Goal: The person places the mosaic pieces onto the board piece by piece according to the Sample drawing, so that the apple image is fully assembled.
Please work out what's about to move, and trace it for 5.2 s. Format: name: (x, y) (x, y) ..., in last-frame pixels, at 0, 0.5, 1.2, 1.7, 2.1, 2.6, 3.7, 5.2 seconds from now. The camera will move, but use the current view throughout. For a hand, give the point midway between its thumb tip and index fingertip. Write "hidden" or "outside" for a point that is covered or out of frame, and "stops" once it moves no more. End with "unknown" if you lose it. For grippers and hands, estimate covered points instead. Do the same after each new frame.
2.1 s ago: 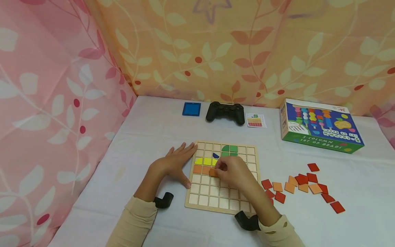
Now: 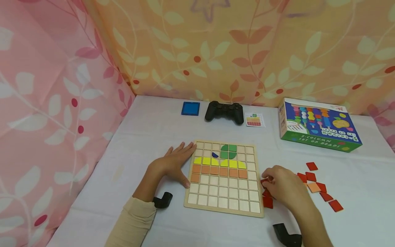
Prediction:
orange square tile: (277, 185) (277, 185) (278, 181) (259, 176) (233, 175) (206, 176) stops
orange square tile: (289, 187) (289, 187) (289, 187) (289, 187) (289, 187) (289, 187) hidden (276, 183)
right hand: (260, 184) (275, 188) (280, 183) (259, 178) (235, 177) (206, 176) (272, 176) (277, 184)

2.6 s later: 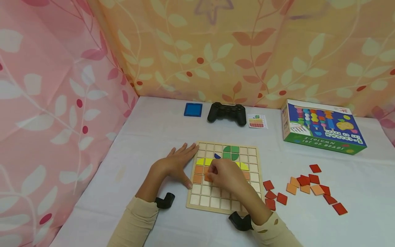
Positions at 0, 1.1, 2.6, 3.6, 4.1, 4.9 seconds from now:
orange square tile: (292, 189) hidden (279, 185) (223, 180) (215, 180) (215, 181)
right hand: (209, 176) (274, 178) (279, 185) (224, 180) (213, 182) (214, 184)

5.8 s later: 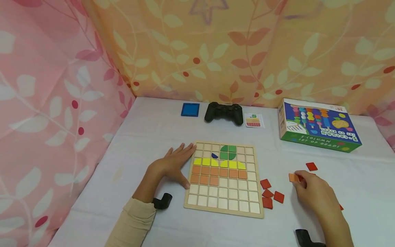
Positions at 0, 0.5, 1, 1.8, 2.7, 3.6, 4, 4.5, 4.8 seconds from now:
orange square tile: (294, 178) (286, 179) (267, 177) (243, 178) (222, 182) stops
orange square tile: (316, 189) (316, 189) (316, 189) (316, 189) (316, 189) (316, 189) (316, 189) (310, 189) (302, 186)
right hand: (294, 180) (288, 182) (267, 181) (242, 182) (222, 187) (251, 182) unknown

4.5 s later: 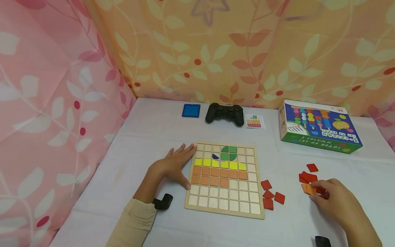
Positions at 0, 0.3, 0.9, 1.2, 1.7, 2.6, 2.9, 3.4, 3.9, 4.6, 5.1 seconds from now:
orange square tile: (311, 189) (303, 187) (284, 184) (273, 183) (247, 183) (234, 184) stops
orange square tile: (305, 188) (305, 188) (305, 188) (305, 188) (305, 188) (305, 188) (300, 188) (295, 189) (282, 184) (258, 185) (242, 185)
right hand: (313, 194) (304, 193) (284, 189) (272, 188) (246, 187) (240, 186) (283, 185) (292, 191) (278, 185) (254, 187) (242, 190)

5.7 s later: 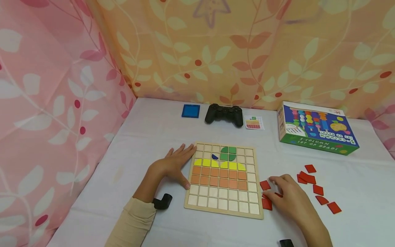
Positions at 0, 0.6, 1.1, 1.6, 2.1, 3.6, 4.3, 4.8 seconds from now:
red square tile: (265, 185) (267, 183) (238, 181) (203, 187) (193, 188) stops
red square tile: (267, 204) (267, 204) (267, 204) (267, 204) (267, 204) (271, 184) (264, 180) (227, 186)
red quarter-circle tile: (266, 196) (266, 196) (266, 196) (266, 196) (266, 196) (264, 178) (263, 170) (263, 170)
right hand: (265, 188) (265, 185) (239, 181) (203, 188) (194, 189) (267, 188) (263, 183) (227, 191)

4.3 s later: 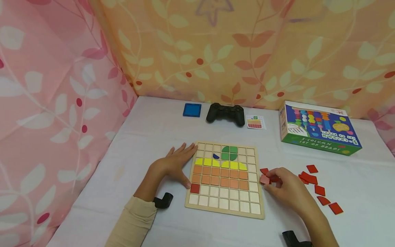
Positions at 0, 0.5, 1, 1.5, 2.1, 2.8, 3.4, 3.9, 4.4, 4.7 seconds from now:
red square tile: (265, 180) (228, 186) (206, 189) stops
red square tile: hidden (267, 179) (267, 179) (267, 179) (267, 179) (268, 180) (248, 184) (217, 187) (213, 191) (214, 191)
right hand: (264, 183) (228, 191) (205, 192) (207, 193) (264, 181) (269, 182) (250, 185) (217, 188) (215, 193) (232, 186)

